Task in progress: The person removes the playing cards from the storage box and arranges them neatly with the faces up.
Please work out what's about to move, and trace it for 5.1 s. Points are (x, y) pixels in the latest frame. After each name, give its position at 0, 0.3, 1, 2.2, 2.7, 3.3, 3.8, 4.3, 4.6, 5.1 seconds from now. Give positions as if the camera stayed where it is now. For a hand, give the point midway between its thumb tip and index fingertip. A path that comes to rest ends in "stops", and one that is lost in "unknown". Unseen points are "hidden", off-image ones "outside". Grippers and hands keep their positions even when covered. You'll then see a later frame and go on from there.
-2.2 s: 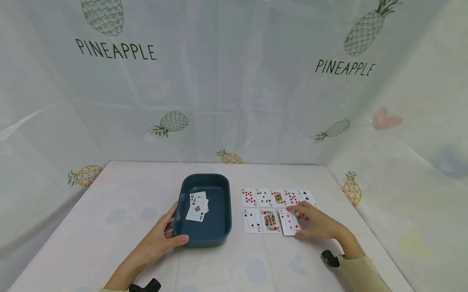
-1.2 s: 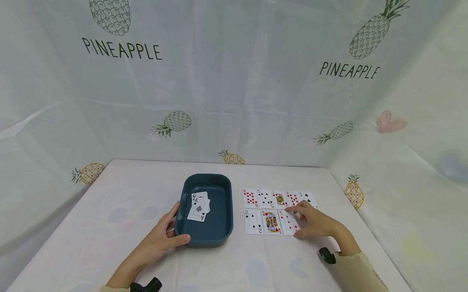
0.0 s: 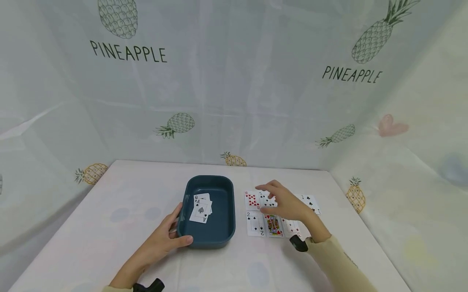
ace of spades card: (201, 211) (201, 211) (201, 211) (201, 210) (202, 210) (201, 205) (231, 202) (288, 213) (307, 223) (308, 226)
right hand: (259, 201) (222, 204) (201, 209) (200, 212) (199, 212) (198, 208) (231, 204) (290, 216) (309, 227) (310, 231)

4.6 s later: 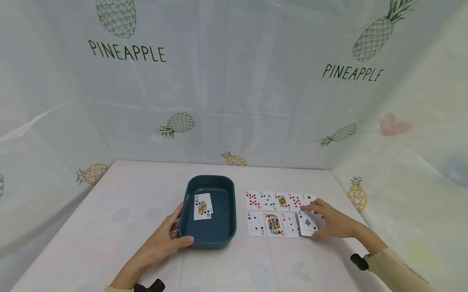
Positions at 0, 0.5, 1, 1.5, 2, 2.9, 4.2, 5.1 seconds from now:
right hand: (310, 226) (310, 230) (309, 230) (308, 231) (294, 211) (209, 200) (200, 211) (199, 212)

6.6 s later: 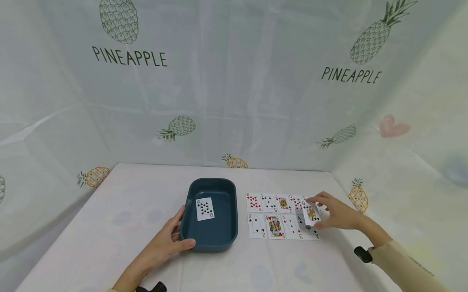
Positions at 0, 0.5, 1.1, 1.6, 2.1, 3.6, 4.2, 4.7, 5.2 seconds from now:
queen of spades card: (312, 213) (327, 227) stops
right hand: (313, 217) (328, 231) (327, 232) (327, 233) (307, 213) (205, 202) (203, 211) stops

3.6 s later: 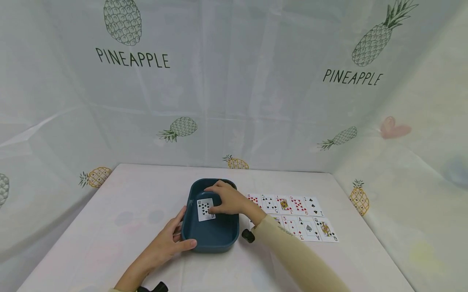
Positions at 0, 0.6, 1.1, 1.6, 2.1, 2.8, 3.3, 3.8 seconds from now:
ten of spades card: (205, 209) (206, 210) (206, 211) (207, 212) (207, 211) (247, 199) (297, 208) (339, 222)
right hand: (206, 203) (204, 211) (204, 212) (206, 214) (205, 214) (246, 202) (299, 212) (342, 228)

